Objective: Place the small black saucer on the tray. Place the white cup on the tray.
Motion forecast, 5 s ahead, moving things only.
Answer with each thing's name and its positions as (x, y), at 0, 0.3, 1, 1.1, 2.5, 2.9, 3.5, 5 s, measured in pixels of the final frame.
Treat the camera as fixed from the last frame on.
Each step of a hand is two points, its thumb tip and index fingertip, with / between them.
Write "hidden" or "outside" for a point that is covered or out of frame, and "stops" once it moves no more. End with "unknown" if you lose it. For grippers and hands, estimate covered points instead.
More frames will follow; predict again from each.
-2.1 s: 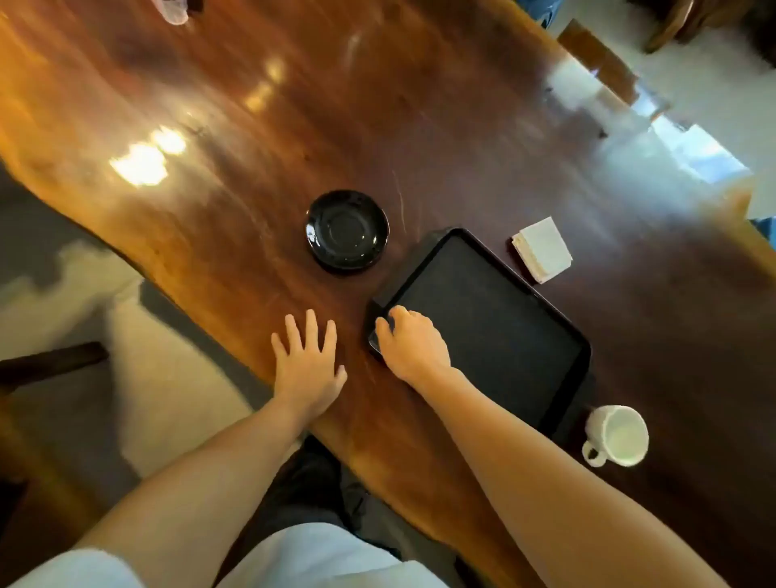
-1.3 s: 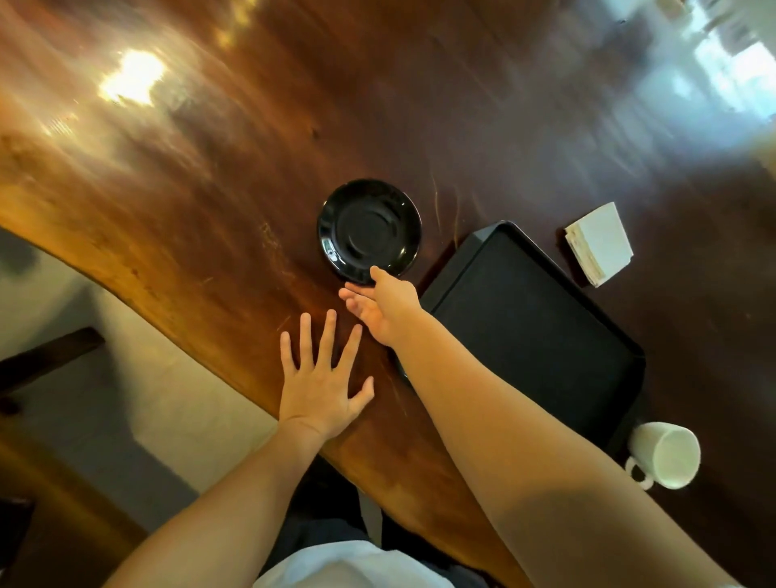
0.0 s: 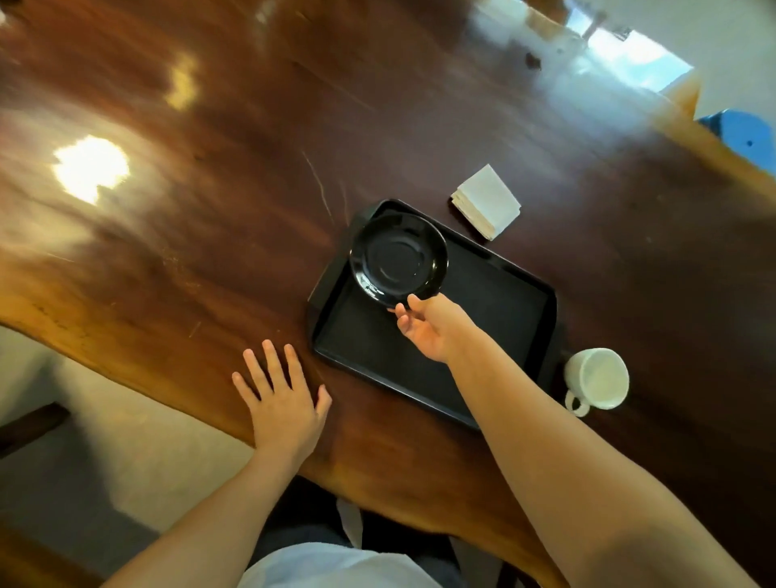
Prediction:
small black saucer: (399, 258) (418, 269) (410, 259) stops
white cup with handle: (597, 379) (597, 379) (597, 379) (597, 379) (597, 379) (597, 379) (600, 375) (519, 304)
left hand: (322, 387)/(282, 354) (328, 391)/(286, 356) (328, 389)/(286, 354) (327, 389)/(286, 354) (365, 424)/(328, 388) (386, 427)/(344, 393) stops
right hand: (408, 307)/(409, 291) (423, 316)/(429, 305) (410, 304)/(410, 296) (409, 303)/(411, 297) (557, 423)/(552, 418) (582, 427)/(576, 423) (581, 397)/(570, 397) (503, 336)/(493, 336)

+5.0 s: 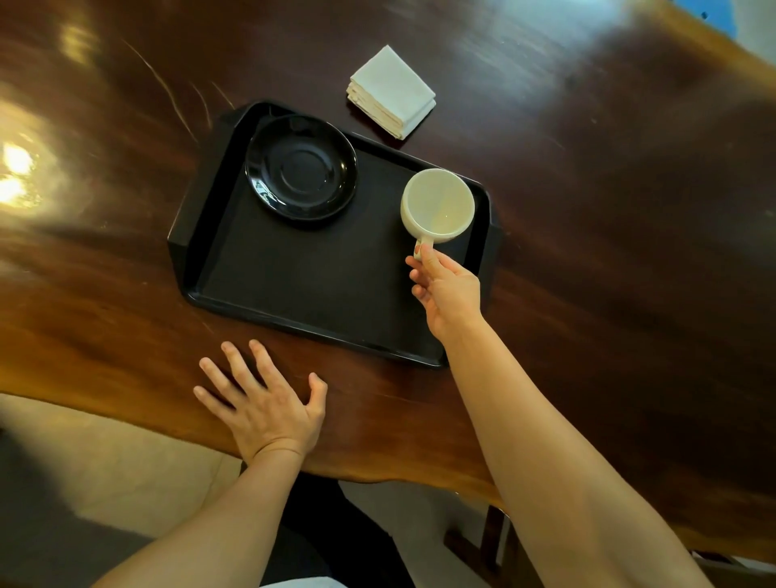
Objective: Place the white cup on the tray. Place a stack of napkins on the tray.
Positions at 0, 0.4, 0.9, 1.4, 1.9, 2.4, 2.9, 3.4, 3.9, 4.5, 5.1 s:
stack of white napkins: (390, 91) (390, 91) (390, 91) (390, 91) (389, 101) (388, 90) (393, 160) (401, 238) (344, 300) (347, 285) (346, 288)
right hand: (421, 248)/(413, 252) (421, 250)/(417, 253) (428, 154)/(427, 146) (391, 88)/(411, 113) (395, 127)/(415, 116) (397, 109)/(414, 98) (397, 205)/(408, 171) (398, 289)/(431, 224) (351, 333)/(375, 281) (369, 322)/(396, 279) (406, 252)/(405, 255)

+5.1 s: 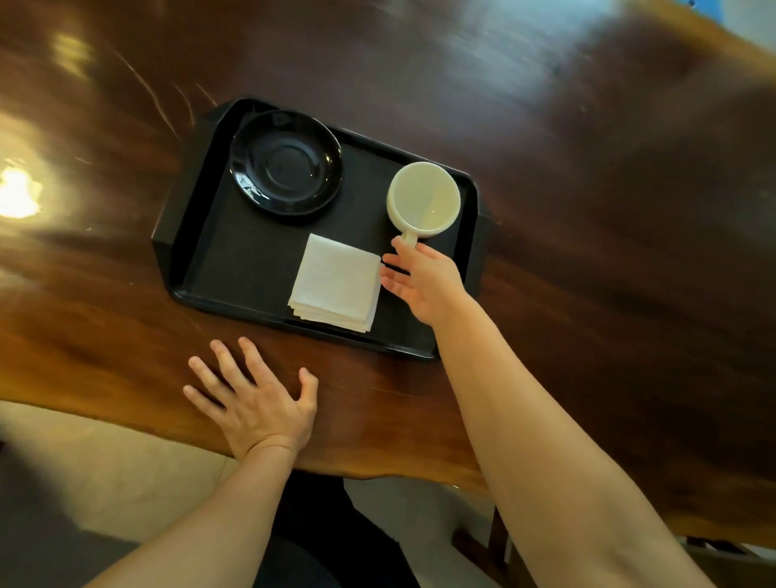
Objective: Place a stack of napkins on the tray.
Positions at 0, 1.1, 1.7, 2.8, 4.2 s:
white cup with handle: (423, 201) (457, 191) stops
stack of white napkins: (336, 282) (336, 282) (336, 282) (336, 282) (355, 267)
right hand: (393, 243)/(393, 246) (432, 230)/(439, 236) (429, 259)/(451, 242) (315, 195)/(309, 199) (398, 280)/(398, 269)

